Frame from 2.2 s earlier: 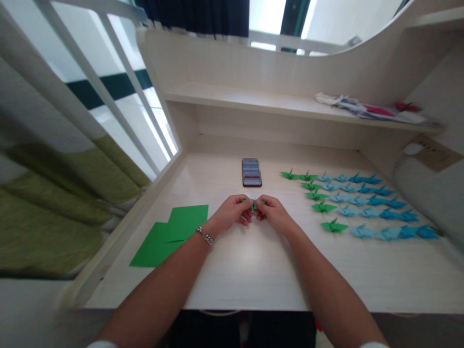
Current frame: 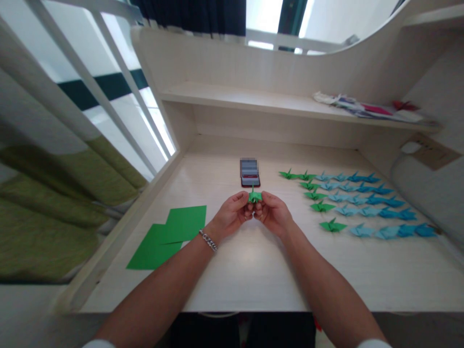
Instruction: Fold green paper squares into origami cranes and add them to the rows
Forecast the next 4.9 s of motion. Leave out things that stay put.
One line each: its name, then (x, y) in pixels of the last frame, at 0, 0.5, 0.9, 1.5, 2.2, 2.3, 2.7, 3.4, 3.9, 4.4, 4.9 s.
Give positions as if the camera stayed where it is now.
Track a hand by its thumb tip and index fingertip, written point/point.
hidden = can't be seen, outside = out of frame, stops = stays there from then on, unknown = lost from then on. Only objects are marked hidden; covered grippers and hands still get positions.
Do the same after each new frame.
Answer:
green origami crane: (254, 197) (253, 192) (255, 193) (263, 189) (284, 182) (286, 181) (287, 180) (288, 182) stops
left hand: (249, 196)/(251, 202) (248, 192)/(246, 201) (253, 197)/(250, 207) (247, 194)/(245, 201) (257, 205)/(256, 208) (257, 205)/(256, 207) (258, 205)/(256, 208) (257, 206)/(257, 208) (253, 200)/(253, 203) (193, 217)/(192, 215) (183, 229)/(169, 228)
right hand: (261, 194)/(259, 200) (276, 186)/(275, 195) (260, 196)/(259, 198) (269, 190)/(269, 193) (287, 185)/(286, 187) (289, 184)/(288, 187) (292, 182)/(290, 183) (291, 186)/(290, 187) (287, 195)/(284, 203) (274, 206)/(276, 220) (274, 207)/(276, 220)

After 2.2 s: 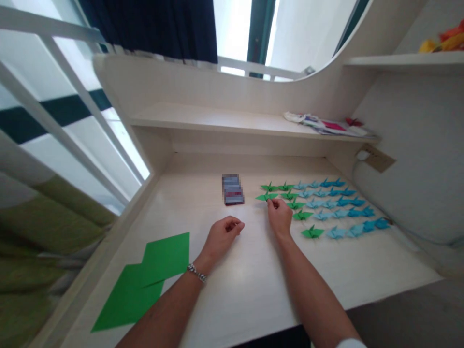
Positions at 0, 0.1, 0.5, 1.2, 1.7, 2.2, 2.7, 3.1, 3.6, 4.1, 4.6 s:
green paper square: (167, 257) (167, 257) (167, 257) (167, 257) (167, 257) (167, 257) (172, 256) (170, 252) (202, 250) (221, 236) (246, 236)
green paper square: hidden hidden hidden hidden hidden hidden hidden hidden (202, 252) (175, 260) (157, 276)
left hand: (244, 226)/(243, 228) (243, 226)/(243, 227) (244, 226)/(243, 228) (243, 226)/(243, 228) (239, 221)/(239, 224) (176, 251)/(175, 247) (165, 265)/(147, 267) (159, 259)/(152, 265) (186, 256)/(190, 270) (159, 267)/(158, 270) (138, 281)/(118, 279)
right hand: (270, 200)/(269, 202) (272, 198)/(271, 201) (274, 196)/(273, 197) (273, 199)/(273, 200) (271, 210)/(269, 218) (260, 223)/(263, 235) (260, 224)/(263, 236) (259, 224)/(262, 234) (215, 245)/(219, 243) (233, 232)/(235, 234) (259, 229)/(259, 232)

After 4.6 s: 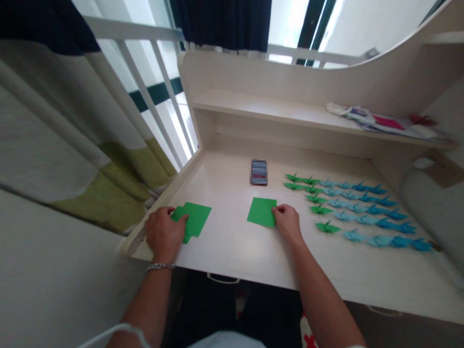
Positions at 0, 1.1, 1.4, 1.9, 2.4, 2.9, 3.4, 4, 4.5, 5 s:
green paper square: (262, 212) (261, 213) (259, 211) (255, 198) (261, 201) (261, 204) stops
left hand: (185, 216)/(174, 210) (256, 210)/(253, 202) (254, 203)/(254, 196) (251, 196)/(249, 190) (255, 202)/(258, 198) (256, 202)/(259, 197) (261, 206)/(258, 195) (259, 201)/(258, 195) stops
right hand: (275, 209)/(274, 211) (272, 210)/(271, 211) (270, 209)/(268, 208) (268, 211)/(263, 207) (269, 204)/(266, 201) stops

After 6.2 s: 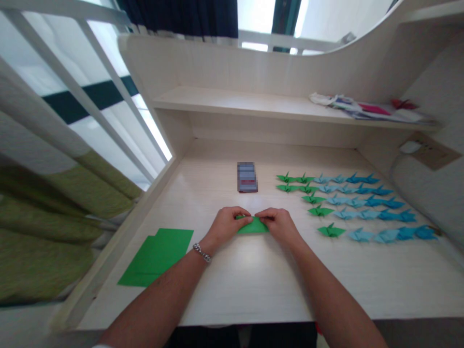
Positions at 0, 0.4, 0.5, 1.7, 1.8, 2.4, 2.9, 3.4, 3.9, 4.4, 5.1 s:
green paper square: (253, 225) (253, 225) (252, 222) (252, 225) (252, 225) (252, 226) (252, 225) (252, 227) (250, 229) (251, 224) (252, 213)
left hand: (252, 219)/(251, 217) (253, 218)/(254, 220) (252, 216)/(253, 218) (255, 217)/(256, 209) (255, 218)/(256, 209) (255, 219)/(256, 209) (255, 217)/(258, 208) (255, 217)/(258, 209) (254, 214)/(252, 217) (253, 210)/(251, 214) (252, 202)/(250, 205)
right hand: (262, 219)/(255, 215) (259, 214)/(259, 202) (261, 211)/(261, 200) (261, 211)/(258, 206) (261, 212)/(258, 206) (260, 213)/(258, 206) (260, 212)/(258, 206) (260, 212)/(257, 206) (257, 212)/(258, 207) (258, 204)/(259, 203) (257, 202)/(255, 209)

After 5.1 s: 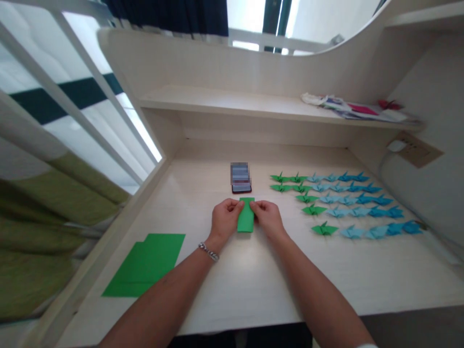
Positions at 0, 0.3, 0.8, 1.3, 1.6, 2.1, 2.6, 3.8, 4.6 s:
green paper square: (246, 215) (245, 212) (249, 207) (250, 207) (249, 206) (245, 202) (236, 216) (244, 219) (244, 218)
left hand: (245, 203)/(243, 206) (242, 202)/(241, 205) (247, 209)/(246, 214) (249, 211)/(246, 218) (248, 209)/(244, 216) (246, 207)/(242, 213) (245, 211)/(239, 205) stops
right hand: (250, 203)/(249, 210) (248, 208)/(248, 216) (251, 205)/(250, 213) (252, 205)/(251, 213) (251, 204)/(250, 213) (249, 206)/(250, 215) (242, 219)/(245, 226) (253, 213)/(252, 217) (261, 215)/(260, 217)

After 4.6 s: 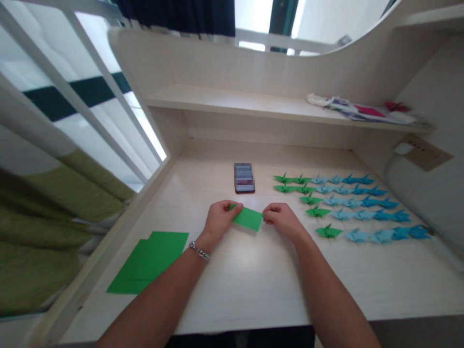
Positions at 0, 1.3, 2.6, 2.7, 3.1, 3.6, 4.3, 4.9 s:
green paper square: (248, 218) (261, 213) (243, 225) (243, 226) stops
left hand: (243, 206)/(242, 208) (238, 206)/(239, 208) (249, 216)/(250, 213) (249, 217)/(250, 213) (248, 216)/(249, 214) (248, 220)/(251, 218) (245, 219)/(252, 214) (251, 217)/(252, 217)
right hand: (265, 216)/(263, 218) (268, 205)/(269, 208) (258, 216)/(257, 211) (258, 216)/(256, 211) (260, 217)/(258, 211) (260, 214)/(257, 213) (255, 218)/(253, 216) (254, 219)/(252, 218)

